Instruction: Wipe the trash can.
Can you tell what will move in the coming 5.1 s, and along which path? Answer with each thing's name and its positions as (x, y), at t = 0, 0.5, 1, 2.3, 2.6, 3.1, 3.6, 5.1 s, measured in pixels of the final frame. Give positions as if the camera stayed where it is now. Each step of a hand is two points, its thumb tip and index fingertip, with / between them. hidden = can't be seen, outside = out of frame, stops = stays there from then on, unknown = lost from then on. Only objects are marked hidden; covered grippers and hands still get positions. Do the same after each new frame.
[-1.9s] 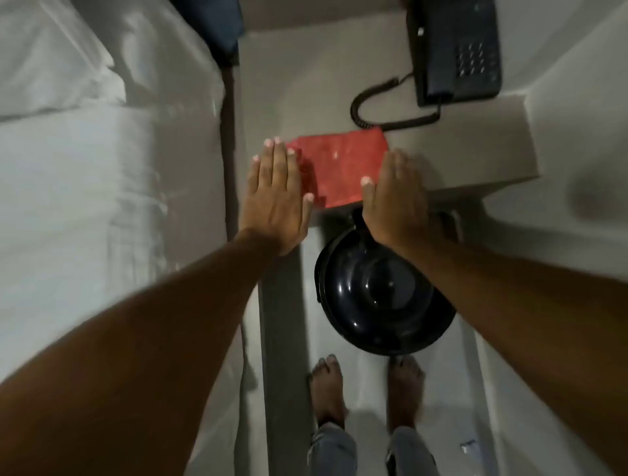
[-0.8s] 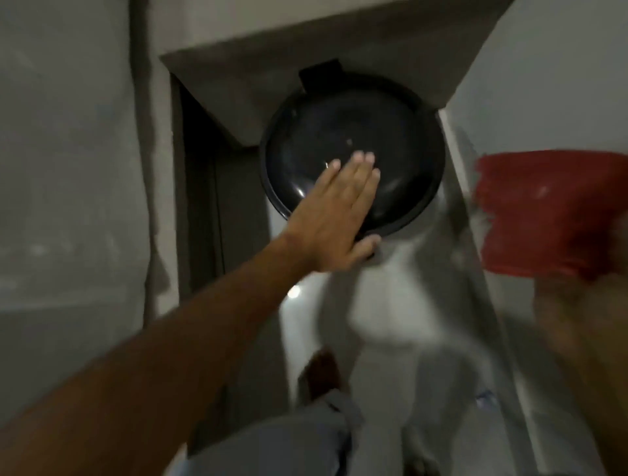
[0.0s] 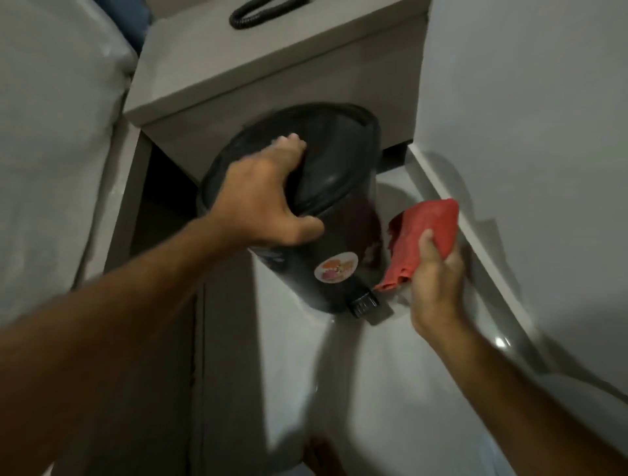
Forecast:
red rag: (420, 238) (317, 207) (339, 175) (379, 239) (356, 211) (389, 288) (375, 244) (435, 221)
black pedal trash can: (314, 211) (307, 219) (299, 214) (290, 249) (291, 252) (307, 234) (288, 221) (312, 202)
left hand: (320, 221)/(298, 140) (274, 193)/(245, 136) (244, 218)/(229, 143) (226, 254)/(236, 160) (228, 253)/(239, 164) (316, 194)/(271, 130) (370, 200)/(305, 153) (267, 208)/(238, 194)
right hand: (426, 228)/(425, 222) (248, 218)/(291, 162) (276, 132)/(289, 119) (351, 188)/(328, 216) (354, 204)/(340, 214) (350, 285)/(390, 259) (354, 237)/(365, 224) (437, 215)/(413, 211)

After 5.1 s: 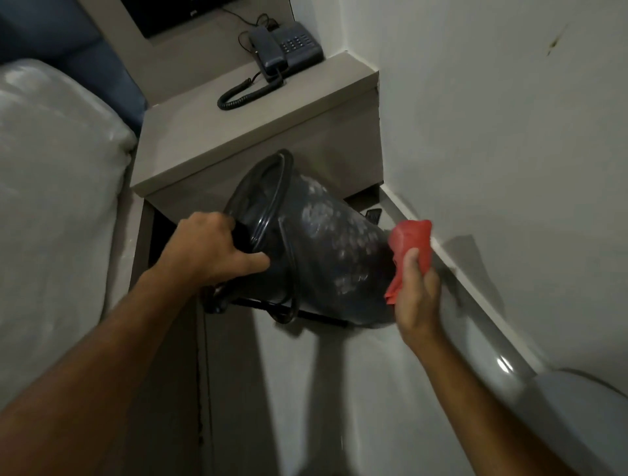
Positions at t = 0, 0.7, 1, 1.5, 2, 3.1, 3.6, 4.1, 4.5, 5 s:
red rag: (408, 250) (339, 246) (378, 256) (345, 202) (368, 207) (343, 319) (360, 225) (388, 275) (342, 314) (378, 292)
black pedal trash can: (304, 245) (304, 245) (304, 250) (310, 255) (328, 250) (325, 246) (354, 282) (321, 264) (270, 277) (274, 273)
left hand: (269, 256)/(241, 246) (261, 277)/(233, 261) (252, 283)/(228, 267) (262, 269)/(242, 253) (289, 270)/(269, 256) (272, 257)/(253, 241) (277, 267)/(258, 256) (258, 257)/(248, 242) (249, 264)/(251, 214) (316, 285)/(306, 273)
right hand: (410, 246)/(391, 244) (275, 239)/(303, 202) (328, 247)/(362, 214) (290, 175)/(295, 167) (329, 184)/(332, 165) (293, 369)/(290, 329) (310, 219)/(321, 190) (391, 316)/(409, 285) (351, 286)/(341, 285) (392, 240)/(385, 251)

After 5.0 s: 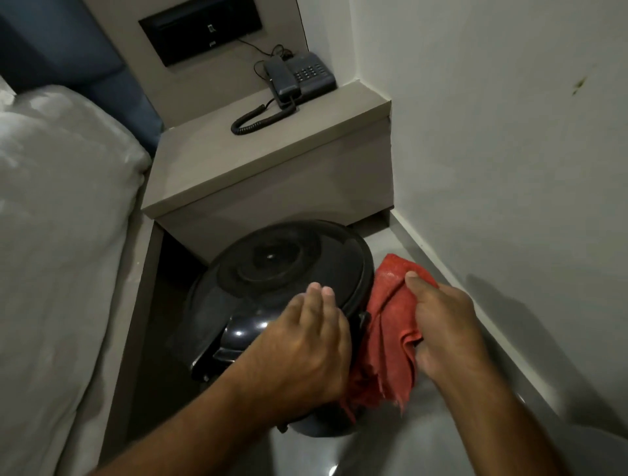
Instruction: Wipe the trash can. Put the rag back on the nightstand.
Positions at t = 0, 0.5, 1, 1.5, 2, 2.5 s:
red rag: (391, 329) (428, 288) (300, 258) (359, 211) (331, 333) (157, 51)
black pedal trash can: (283, 309) (283, 300) (274, 288) (280, 259) (220, 244) (220, 244)
left hand: (326, 322)/(315, 307) (330, 358)/(331, 287) (286, 358)/(249, 254) (271, 339)/(240, 234) (198, 282)/(198, 219) (114, 47)/(142, 100)
right hand: (405, 273)/(398, 285) (464, 238)/(447, 249) (253, 312)/(259, 272) (349, 199)/(361, 213) (344, 285)/(330, 306) outside/(191, 31)

